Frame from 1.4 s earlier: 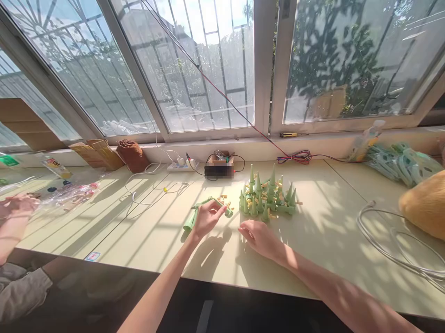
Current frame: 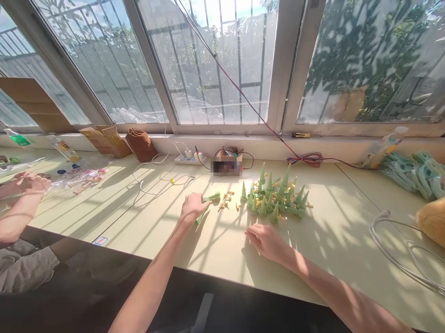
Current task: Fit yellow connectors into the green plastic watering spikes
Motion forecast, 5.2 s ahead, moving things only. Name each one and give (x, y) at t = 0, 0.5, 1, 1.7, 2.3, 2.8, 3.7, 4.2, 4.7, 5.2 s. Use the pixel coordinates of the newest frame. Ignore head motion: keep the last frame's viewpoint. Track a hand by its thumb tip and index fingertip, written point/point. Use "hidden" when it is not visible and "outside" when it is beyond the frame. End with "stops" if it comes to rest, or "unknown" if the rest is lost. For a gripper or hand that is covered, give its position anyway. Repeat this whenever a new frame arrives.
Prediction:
green plastic watering spike: (200, 217) (219, 219) (245, 221) (245, 218) (230, 208) (223, 209) (228, 212) (233, 211) (234, 214) (235, 217)
left hand: (209, 202)/(203, 203) (213, 201)/(209, 200) (250, 227)/(250, 224) (244, 213)/(247, 216) (232, 204)/(234, 205) (227, 207)/(227, 210) (231, 210)/(233, 208) (233, 210)/(235, 209) (235, 214)/(236, 211) (236, 216)/(237, 214)
right hand: (249, 232)/(255, 244) (249, 232)/(255, 245) (249, 228)/(246, 217) (247, 229)/(253, 226) (252, 226)/(252, 230) (243, 210)/(240, 213) (246, 219)/(239, 221) (248, 216)/(243, 213) (247, 218)/(240, 216) (246, 219)/(241, 219)

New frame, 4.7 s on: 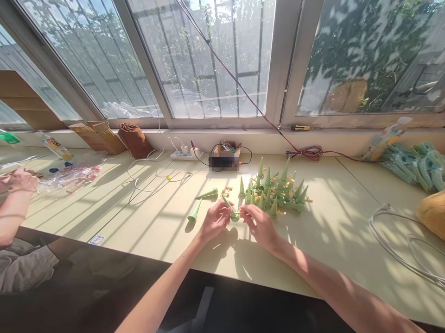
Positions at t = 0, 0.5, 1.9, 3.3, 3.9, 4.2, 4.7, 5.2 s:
small yellow connector: (239, 213) (239, 216) (238, 220) stops
left hand: (232, 210)/(234, 207) (233, 212)/(235, 210) (235, 214)/(236, 215) (237, 216)/(237, 217) (237, 216)/(238, 217) (237, 219)/(236, 224) (239, 214)/(236, 221) (238, 215)/(238, 219)
right hand: (244, 214)/(238, 213) (244, 215)/(239, 216) (241, 222)/(240, 226) (239, 220)/(245, 228) (242, 221)/(245, 231) (239, 219)/(247, 229) (242, 223)/(242, 233) (241, 220)/(247, 230)

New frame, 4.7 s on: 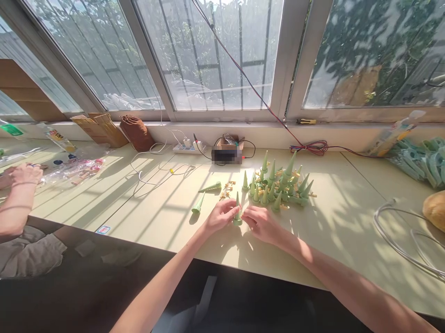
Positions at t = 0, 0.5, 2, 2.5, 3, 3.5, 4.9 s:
right hand: (245, 216)/(245, 226) (245, 213)/(250, 222) (244, 214)/(250, 225) (245, 215)/(248, 224) (245, 214)/(247, 225) (242, 214)/(243, 214) (235, 188)/(232, 189)

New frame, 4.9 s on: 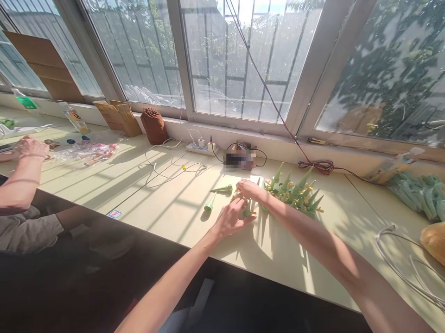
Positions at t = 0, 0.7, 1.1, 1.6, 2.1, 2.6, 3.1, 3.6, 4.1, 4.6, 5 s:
left hand: (255, 217)/(245, 212) (251, 212)/(247, 211) (248, 208)/(246, 212) (249, 207)/(248, 207) (249, 207)/(249, 208) (251, 211)/(249, 214) stops
right hand: (244, 192)/(241, 193) (263, 203)/(258, 204) (265, 211)/(261, 208) (263, 212)/(257, 213) (262, 213)/(258, 213) (260, 214)/(256, 216) (260, 214)/(257, 218) (262, 213)/(269, 228) (259, 217)/(258, 219) (258, 217)/(258, 220) (259, 217)/(262, 229)

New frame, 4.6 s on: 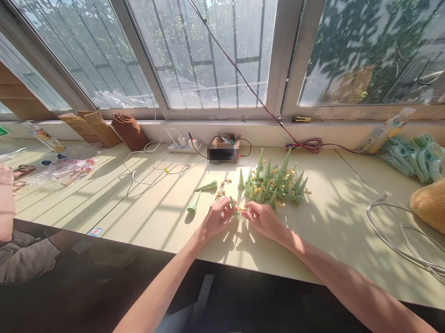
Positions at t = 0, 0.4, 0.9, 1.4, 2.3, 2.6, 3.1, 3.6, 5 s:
right hand: (243, 212)/(245, 214) (245, 212)/(250, 222) (244, 213)/(244, 216) (244, 212)/(243, 212) (244, 212)/(244, 211) (246, 211)/(253, 224) (245, 211)/(249, 222) (245, 212)/(253, 224) (244, 212)/(245, 216)

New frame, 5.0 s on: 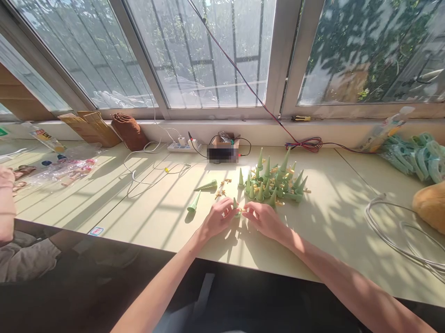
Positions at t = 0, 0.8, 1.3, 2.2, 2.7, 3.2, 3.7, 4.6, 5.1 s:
green plastic watering spike: (236, 209) (236, 211) (236, 211) (232, 166) (234, 171) (236, 176) stops
green plastic watering spike: (209, 185) (209, 185) (209, 185) (209, 185) (209, 185) (209, 185) (209, 185) (204, 184) (218, 193)
small yellow connector: (243, 211) (243, 213) (243, 212) (236, 166) hidden hidden hidden hidden hidden
left hand: (237, 209)/(238, 212) (240, 214)/(241, 216) (239, 214)/(244, 210) (237, 168)/(233, 171) (236, 175)/(237, 175) (229, 175)/(230, 171) (234, 211)/(237, 215) (237, 213)/(233, 222) (213, 194)/(214, 200)
right hand: (244, 211)/(244, 215) (247, 213)/(252, 223) (246, 211)/(254, 223) (242, 212)/(256, 221) (242, 213)/(256, 223) (244, 212)/(257, 222) (234, 201)/(235, 205) (214, 185)/(214, 184) (227, 194)/(223, 193)

